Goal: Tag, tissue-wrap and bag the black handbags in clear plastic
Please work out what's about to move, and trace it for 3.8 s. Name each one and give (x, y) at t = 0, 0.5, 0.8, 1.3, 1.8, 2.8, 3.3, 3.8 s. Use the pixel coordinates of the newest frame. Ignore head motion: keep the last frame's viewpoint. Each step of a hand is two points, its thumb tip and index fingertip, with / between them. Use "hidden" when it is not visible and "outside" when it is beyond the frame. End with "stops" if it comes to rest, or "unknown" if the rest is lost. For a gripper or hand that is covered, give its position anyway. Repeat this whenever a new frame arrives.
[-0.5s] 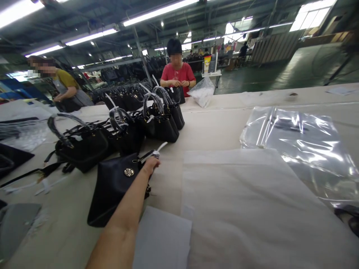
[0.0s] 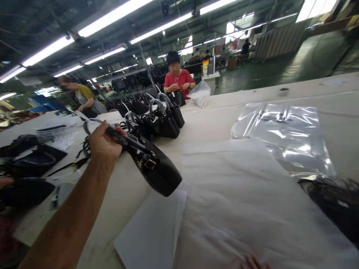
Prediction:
black handbag with gold emblem: (157, 169) (267, 226) (289, 235) (281, 224) (265, 212) (247, 203) stops
large white tissue sheet: (241, 205) (241, 205) (241, 205) (241, 205) (241, 205) (241, 205) (234, 217) (231, 189)
left hand: (110, 122)/(113, 124) (267, 180)/(248, 152) (310, 199)/(288, 159) (317, 187)/(296, 148) (298, 176)/(277, 145) outside outside (257, 228)/(260, 213)

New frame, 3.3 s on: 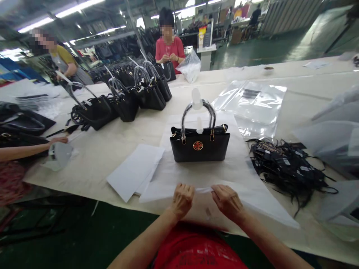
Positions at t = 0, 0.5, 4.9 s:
black handbag with gold emblem: (199, 146) (199, 146) (200, 162)
large white tissue sheet: (202, 170) (202, 147) (189, 161)
left hand: (189, 193)/(192, 193) (191, 146)/(196, 140) (202, 165)/(206, 159)
right hand: (212, 192)/(211, 192) (210, 135)/(210, 139) (201, 157)/(203, 156)

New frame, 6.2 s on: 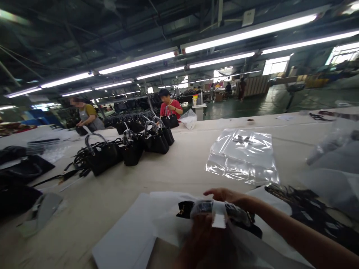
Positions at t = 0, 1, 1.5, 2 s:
black handbag with gold emblem: (216, 218) (228, 215) (221, 225) hidden
large white tissue sheet: (210, 228) (245, 231) (232, 239) hidden
left hand: (217, 229)/(219, 215) (245, 244)/(245, 227) (215, 242)/(224, 233) unknown

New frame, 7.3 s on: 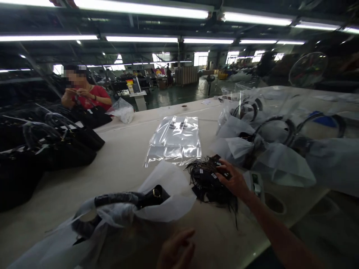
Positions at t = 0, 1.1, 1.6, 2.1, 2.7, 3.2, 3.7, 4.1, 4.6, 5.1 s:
black hang tag with string: (223, 173) outside outside outside outside (99, 262) (97, 261) (96, 261) outside (113, 260)
right hand: (217, 174)/(219, 162) outside outside outside (89, 244)/(105, 237) (98, 223)/(99, 222) (93, 229)/(94, 228) (95, 227)/(96, 228) unknown

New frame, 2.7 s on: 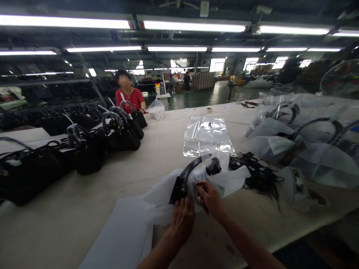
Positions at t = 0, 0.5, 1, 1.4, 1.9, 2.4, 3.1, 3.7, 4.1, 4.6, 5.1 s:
black hang tag with string: (204, 205) (198, 203) (198, 202) (196, 202) (195, 202) (205, 206) (204, 217) (201, 209) (205, 211) (197, 203) (191, 192)
left hand: (189, 211)/(193, 203) (187, 177)/(187, 183) (189, 179)/(187, 184) (183, 178)/(181, 184) (181, 178)/(176, 184) (175, 189)/(173, 190) (182, 206)/(186, 209) (190, 212)/(183, 212) (189, 210)/(182, 212) (193, 214)/(190, 211) (190, 223)/(192, 214)
right hand: (196, 188)/(197, 190) (189, 181)/(186, 182) (187, 183)/(185, 184) (187, 183)/(185, 185) unknown

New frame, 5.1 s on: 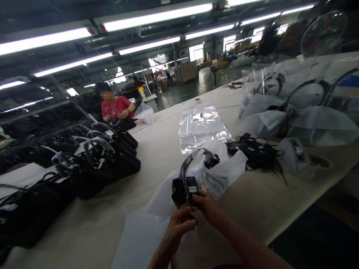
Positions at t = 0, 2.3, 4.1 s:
black hang tag with string: (192, 191) (190, 190) (198, 196)
left hand: (197, 223)/(198, 212) (190, 204)/(191, 212) (208, 234)/(206, 224)

